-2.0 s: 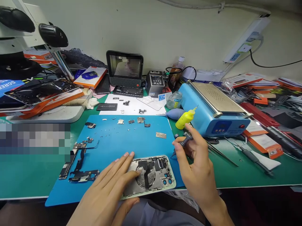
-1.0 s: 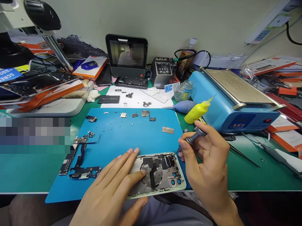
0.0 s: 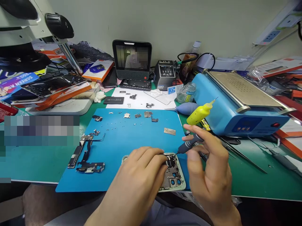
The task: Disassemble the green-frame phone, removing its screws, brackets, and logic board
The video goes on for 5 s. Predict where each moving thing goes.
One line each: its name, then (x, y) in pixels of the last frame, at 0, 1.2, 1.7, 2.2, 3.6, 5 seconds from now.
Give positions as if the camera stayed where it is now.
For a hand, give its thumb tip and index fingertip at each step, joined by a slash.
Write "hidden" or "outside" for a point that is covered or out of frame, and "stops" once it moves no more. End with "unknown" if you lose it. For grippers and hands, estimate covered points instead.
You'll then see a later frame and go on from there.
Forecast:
green phone frame: (164, 174) (164, 173) (165, 172) (163, 173) (157, 174) (154, 166)
gray precision screwdriver: (189, 145) (189, 146) (189, 148) (188, 150) (212, 147) (195, 159)
left hand: (163, 164)/(168, 163) (155, 160)/(159, 169) (156, 160)/(158, 170) (159, 158)/(161, 165) (128, 133)/(133, 133) (142, 177)/(144, 159)
right hand: (186, 150)/(193, 127) (182, 148)/(196, 127) (176, 150)/(191, 132) (191, 154)/(191, 131) (206, 144)/(224, 131) (186, 154)/(190, 150)

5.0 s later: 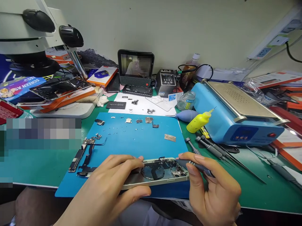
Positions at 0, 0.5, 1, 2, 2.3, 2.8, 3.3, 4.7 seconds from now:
green phone frame: (155, 172) (153, 171) (155, 170) (156, 183) (159, 184) stops
gray precision screwdriver: (194, 166) (188, 165) (188, 166) (189, 158) (188, 160) (202, 155) (205, 156) (209, 155)
left hand: (142, 184)/(144, 165) (142, 181)/(143, 165) (143, 182)/(142, 166) (146, 162)/(149, 157) (150, 153)/(147, 160) (130, 137)/(132, 141) (137, 130)/(135, 135) unknown
right hand: (186, 161)/(190, 157) (181, 163)/(182, 158) (187, 170)/(192, 152) (194, 152)/(190, 140) (195, 155)/(190, 143) (207, 151)/(201, 140) (211, 150)/(204, 140) (216, 147)/(208, 138)

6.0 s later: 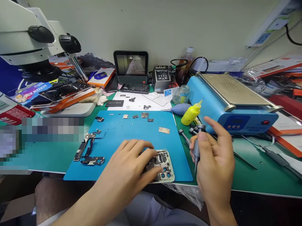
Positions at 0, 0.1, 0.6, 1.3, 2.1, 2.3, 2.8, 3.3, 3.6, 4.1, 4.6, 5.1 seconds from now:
green phone frame: (153, 166) (152, 167) (161, 172) (160, 172) (143, 167) (143, 167) (143, 167) (145, 168) (145, 167) (144, 167) (146, 166) (147, 166)
gray precision screwdriver: (198, 148) (204, 147) (211, 145) (221, 148) (225, 151) (226, 150) (226, 148) (196, 146) stops
gray precision screwdriver: hidden hidden hidden hidden (208, 134) (208, 134) (208, 134) (208, 134) (208, 134) (207, 136) (199, 128) (178, 138)
left hand: (159, 164)/(157, 157) (156, 169)/(155, 158) (165, 154)/(165, 154) (164, 154)/(164, 155) (151, 125)/(151, 127) (156, 126)/(153, 119) (151, 124)/(151, 125) (131, 179)/(133, 152) (128, 174)/(133, 151) (129, 180)/(130, 151) (132, 177)/(131, 152) (130, 176)/(132, 152)
right hand: (200, 129)/(202, 119) (210, 129)/(217, 117) (211, 131)/(209, 124) (222, 130)/(216, 123) (221, 133)/(214, 126) (220, 133)/(212, 126) (220, 132)/(214, 124) (195, 137)/(193, 135) (199, 129)/(195, 131) (199, 131)/(198, 136) (196, 126)/(198, 130) (182, 138)/(180, 133)

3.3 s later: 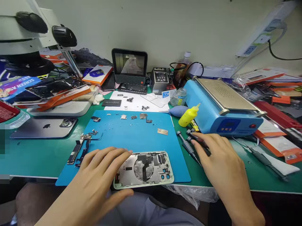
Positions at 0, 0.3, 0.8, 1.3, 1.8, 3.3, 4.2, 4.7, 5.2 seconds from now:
green phone frame: (144, 169) (144, 169) (143, 168) (145, 168) (145, 167) (145, 156) (145, 154) (142, 155) (134, 164)
gray precision screwdriver: (207, 136) (207, 136) (204, 138) (199, 131) (182, 141) (154, 142) (153, 144) (157, 145) (176, 136)
left hand: (130, 181)/(132, 153) (127, 176)/(132, 153) (130, 183)/(130, 153) (131, 179)/(131, 154) (128, 178)/(131, 153) (149, 187)/(140, 123) (149, 183)/(140, 123) (147, 180)/(137, 123) (117, 170)/(119, 140)
right hand: (193, 139)/(190, 136) (196, 131)/(192, 132) (196, 133)/(195, 137) (195, 128)/(195, 131) (182, 140)/(180, 135) (154, 148)/(155, 130) (159, 149)/(149, 134) (160, 150)/(154, 132) (174, 140)/(180, 120)

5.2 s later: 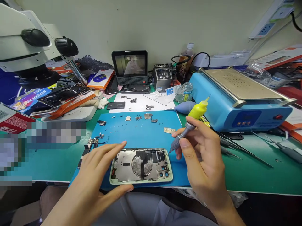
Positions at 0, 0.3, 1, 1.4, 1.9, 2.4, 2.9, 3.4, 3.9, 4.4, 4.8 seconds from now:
green phone frame: (142, 166) (150, 167) (144, 167) (144, 167) (144, 167) (144, 163) (150, 167) (146, 152) (147, 153) (146, 152) (145, 157)
gray precision screwdriver: (182, 137) (187, 139) (203, 137) (205, 138) (191, 138) (187, 135) (192, 131) (202, 143) (169, 150) (166, 155) (169, 154)
left hand: (125, 173)/(124, 143) (147, 161)/(150, 156) (155, 126)/(154, 125) (159, 124)/(158, 123) (139, 147)/(139, 140) (132, 174)/(133, 149) (148, 188)/(138, 162) (123, 164)/(135, 165) (116, 169)/(135, 169) (118, 171)/(134, 172) (125, 174)/(131, 168)
right hand: (182, 140)/(186, 118) (187, 139)/(193, 117) (206, 139)/(220, 118) (207, 139)/(220, 117) (190, 134)/(193, 116) (183, 130)/(193, 112) (187, 132)/(202, 114) (195, 142)/(233, 124) (165, 150)/(166, 135) (161, 152)/(165, 135) (164, 155)/(175, 133)

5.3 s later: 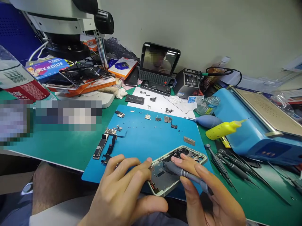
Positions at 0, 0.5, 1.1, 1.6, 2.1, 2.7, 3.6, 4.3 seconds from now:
gray precision screwdriver: (186, 175) (182, 174) (183, 175) (183, 174) (183, 174) (173, 174) (171, 169) (172, 171)
left hand: (166, 210)/(150, 176) (168, 200)/(151, 174) (166, 204)/(150, 178) (167, 203)/(149, 177) (168, 204)/(148, 179) (168, 203)/(148, 177) (169, 201)/(149, 177) (169, 200)/(148, 177)
right hand: (182, 173)/(178, 162) (178, 174)/(175, 165) (179, 174)/(176, 163) (179, 175)/(175, 165) (179, 174)/(174, 164) (177, 179)/(168, 179) (179, 178)/(169, 172) (178, 179)/(167, 174)

